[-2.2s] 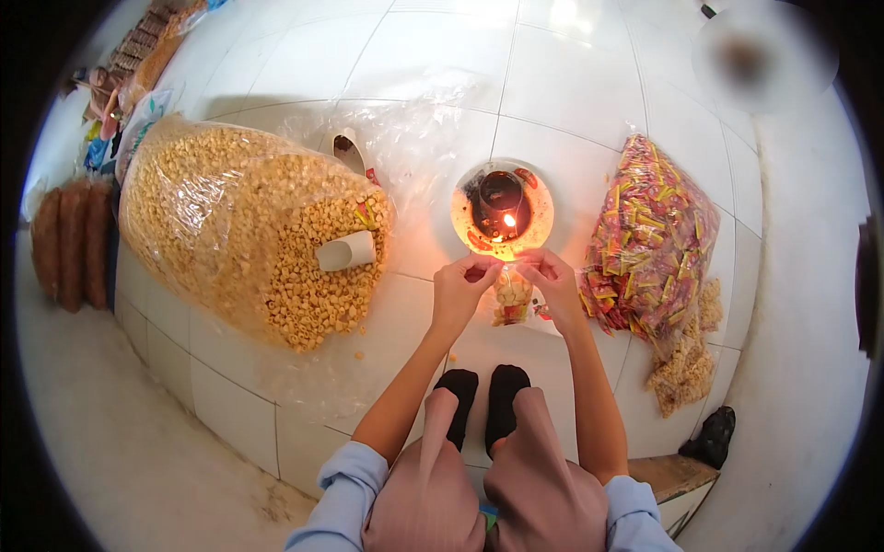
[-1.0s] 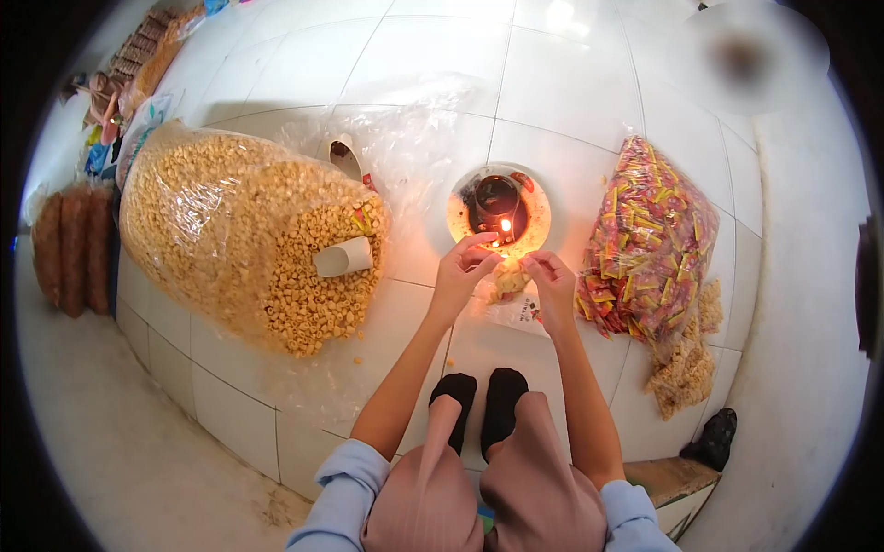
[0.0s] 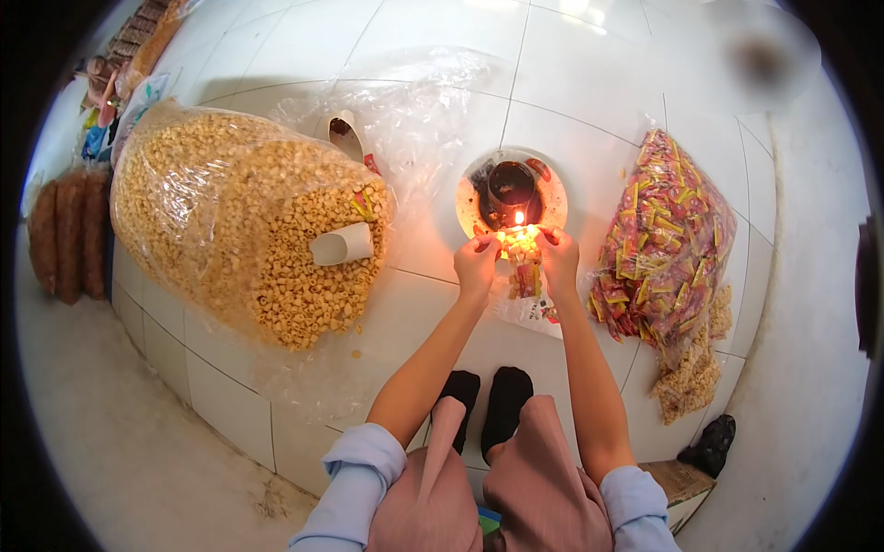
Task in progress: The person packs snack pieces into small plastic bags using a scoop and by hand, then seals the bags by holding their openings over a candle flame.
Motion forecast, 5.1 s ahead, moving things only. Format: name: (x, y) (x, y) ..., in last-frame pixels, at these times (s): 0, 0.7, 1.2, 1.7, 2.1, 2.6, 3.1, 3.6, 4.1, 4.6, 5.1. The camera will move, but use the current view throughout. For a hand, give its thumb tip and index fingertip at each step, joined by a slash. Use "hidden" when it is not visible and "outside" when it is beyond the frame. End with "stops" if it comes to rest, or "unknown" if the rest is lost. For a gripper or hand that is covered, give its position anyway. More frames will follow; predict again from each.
small clear plastic snack bag: (522, 262) (532, 257) (531, 259) (523, 347) outside outside hidden (691, 397) (696, 391) hidden hidden
left hand: (496, 239)/(499, 239) (510, 232)/(510, 231) (508, 235)/(510, 235) (503, 313)/(490, 283) outside/(447, 503) unknown
right hand: (535, 231)/(534, 229) (546, 225)/(545, 225) (545, 228)/(545, 228) (536, 312)/(541, 300) (629, 535)/(643, 522) unknown

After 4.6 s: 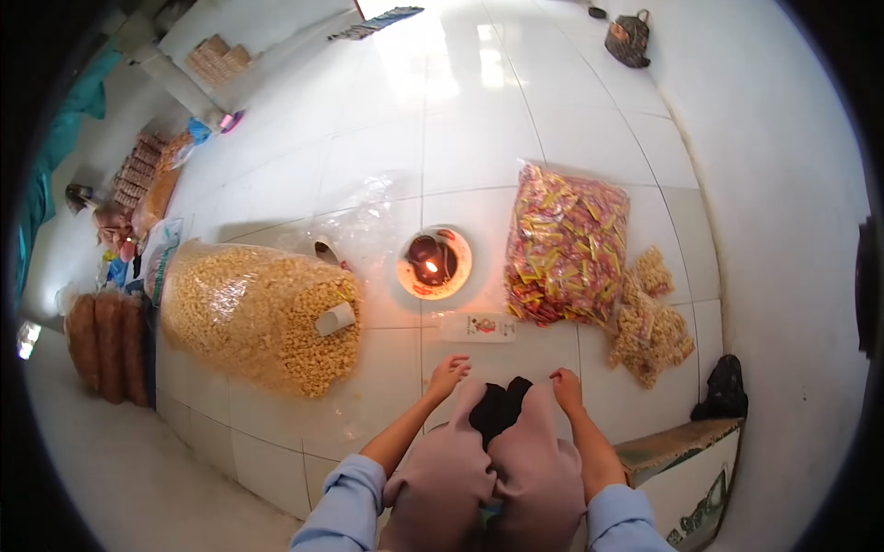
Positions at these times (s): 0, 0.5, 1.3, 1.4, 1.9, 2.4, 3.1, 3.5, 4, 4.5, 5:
small clear plastic snack bag: hidden (436, 328) (401, 312) (415, 316) (421, 296) (408, 317) (414, 330) (416, 328) (413, 320) (506, 292) (507, 312)
left hand: (466, 363)/(469, 356) (417, 335)/(417, 323) (394, 311)/(399, 310) (393, 304)/(398, 300) (401, 294)/(379, 249) (404, 301)/(385, 304) (407, 313)/(402, 302) (420, 317)/(421, 307) (404, 330)/(398, 305) (506, 311)/(497, 274) (512, 320)/(503, 315)
right hand: (555, 375)/(552, 374) (456, 331)/(458, 327) (445, 311)/(440, 317) (456, 296)/(447, 297) (423, 282)/(430, 270) (425, 268)/(438, 255) (467, 288)/(455, 283) (451, 292)/(454, 282) (466, 279)/(462, 282) (518, 281)/(519, 277) (533, 298)/(539, 288)

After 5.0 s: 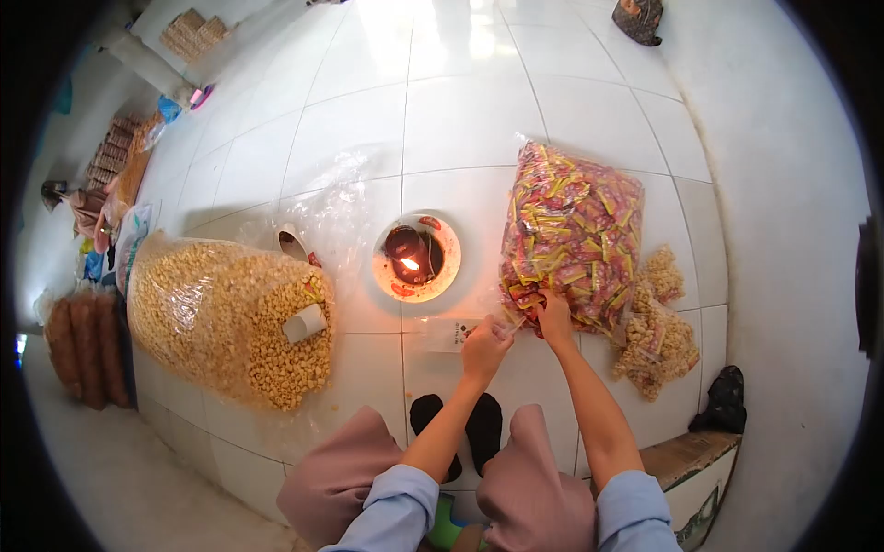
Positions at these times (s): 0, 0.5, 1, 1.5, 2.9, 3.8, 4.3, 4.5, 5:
small clear plastic snack bag: (504, 324) (496, 324) (491, 334) (359, 436) (403, 413) (349, 403) (250, 375) (275, 377) (287, 384)
red and yellow seasoning sachet: hidden (533, 288) (568, 319) (348, 455) hidden hidden (253, 387) (278, 387) hidden
left hand: (510, 335)/(499, 328) (503, 332)/(492, 325) (503, 345)/(476, 326) (401, 406)/(348, 389) (446, 415)/(369, 342) (381, 398)/(340, 371) (266, 384)/(248, 372) (289, 381)/(272, 372) (296, 378)/(283, 378)
right hand: (534, 304)/(540, 293) (525, 300)/(530, 294) (562, 340)/(579, 305) (359, 461)/(362, 431) (397, 396)/(393, 371) (345, 415)/(340, 387) (230, 351)/(227, 342) (285, 332)/(283, 325) (310, 335)/(290, 311)

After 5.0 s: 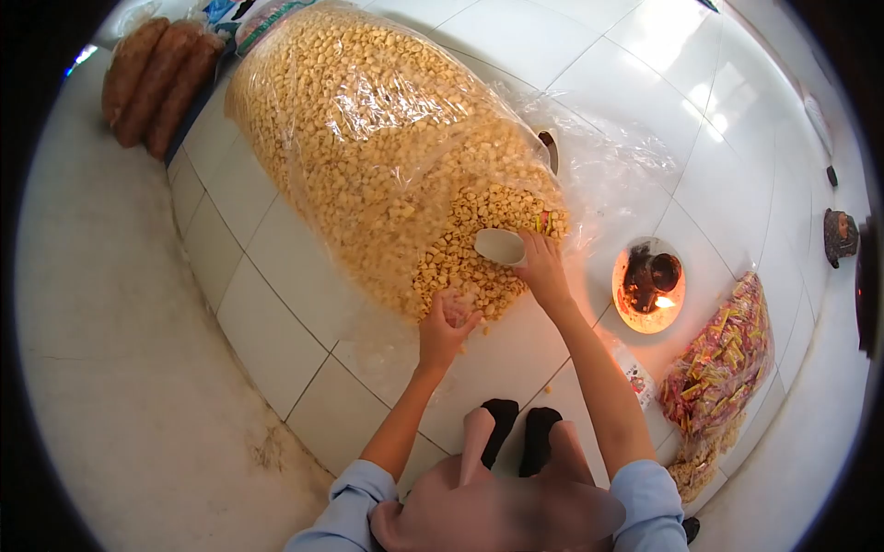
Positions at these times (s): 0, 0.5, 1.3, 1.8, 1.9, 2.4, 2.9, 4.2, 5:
small clear plastic snack bag: (459, 309) (440, 304) (472, 247) (472, 243) (473, 242) (450, 251) (440, 261) (471, 241) (499, 220)
white plastic scoop: (503, 247) (495, 254) (523, 209) (491, 222) (492, 218) (527, 254) (490, 251) (505, 247) (503, 265)
left hand: (479, 313)/(455, 298) (463, 304)/(439, 294) (489, 253)/(460, 235) (489, 254)/(462, 234) (488, 253)/(461, 234) (471, 262)/(444, 243) (460, 263)/(436, 251) (474, 261)/(462, 232) (485, 220)/(475, 201)
right hand: (518, 272)/(522, 232) (506, 270)/(499, 235) (566, 230)/(539, 175) (542, 218)/(515, 194) (541, 215)/(515, 192) (553, 263)/(549, 235) (499, 274)/(504, 238) (510, 251)/(523, 220) (517, 217)/(517, 210)

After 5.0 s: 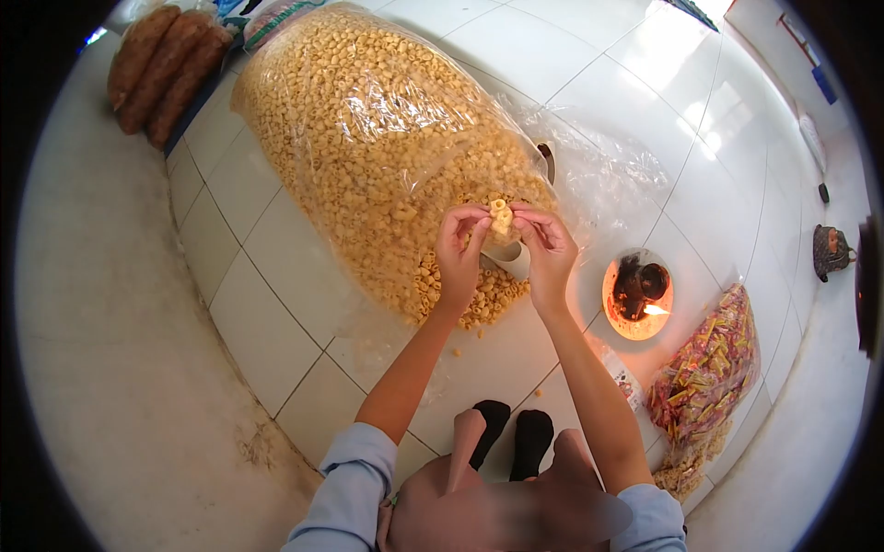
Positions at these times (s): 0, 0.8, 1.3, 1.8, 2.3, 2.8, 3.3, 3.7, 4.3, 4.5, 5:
left hand: (488, 224)/(479, 205) (493, 216)/(481, 213) (492, 198)/(489, 193) (494, 205)/(492, 191) (499, 213)/(498, 200) (487, 199)/(495, 195) (474, 194)/(482, 203) (491, 212)/(493, 200) (500, 222)/(493, 207) (507, 230)/(499, 208) (509, 245)/(501, 221)
right hand: (519, 221)/(519, 215) (511, 216)/(521, 192) (503, 230)/(514, 200) (515, 232)/(517, 225) (520, 211)/(522, 193) (513, 212)/(517, 202) (499, 248)/(505, 223) (511, 242)/(515, 231) (513, 232)/(520, 205) (522, 220)/(525, 205) (522, 221)/(527, 206)

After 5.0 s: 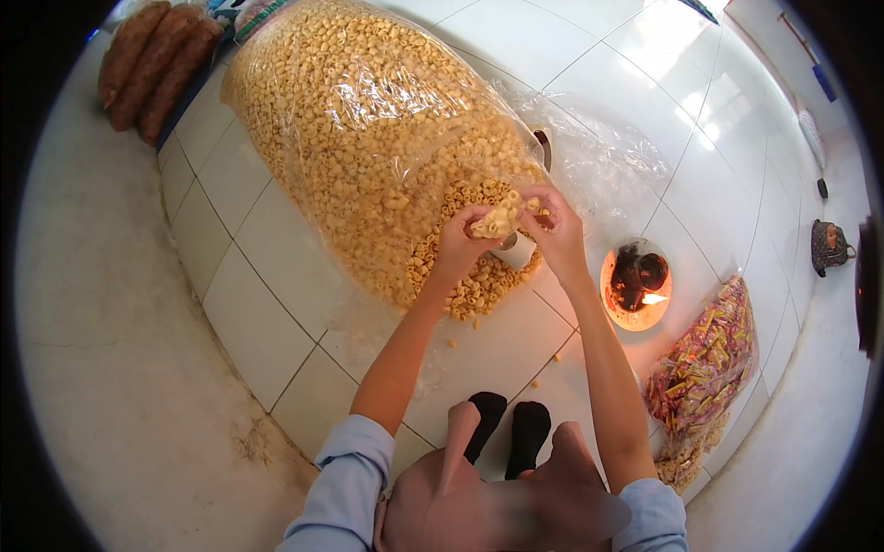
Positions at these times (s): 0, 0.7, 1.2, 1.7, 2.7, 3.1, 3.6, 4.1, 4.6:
small clear plastic snack bag: (499, 219) (495, 215) (504, 211) (505, 209) (500, 223) (490, 228) (496, 229) (490, 232) (451, 235)
white plastic scoop: (512, 248) (512, 248) (512, 248) (512, 248) (512, 248) (512, 248) (512, 248) (512, 248) (497, 239)
left hand: (505, 234)/(497, 209) (502, 231)/(500, 208) (501, 229)/(498, 208) (500, 219)/(494, 195) (507, 232)/(504, 205) (508, 245)/(498, 218) (516, 254)/(500, 201) (510, 248)/(501, 215) (475, 248)/(471, 227)
right hand: (518, 209)/(523, 194) (512, 209)/(516, 194) (523, 197)/(529, 186) (519, 203)/(522, 189) (514, 205)/(517, 200) (508, 219)/(514, 207) (510, 216)/(515, 211) (502, 218)/(503, 209) (503, 257)/(515, 227)

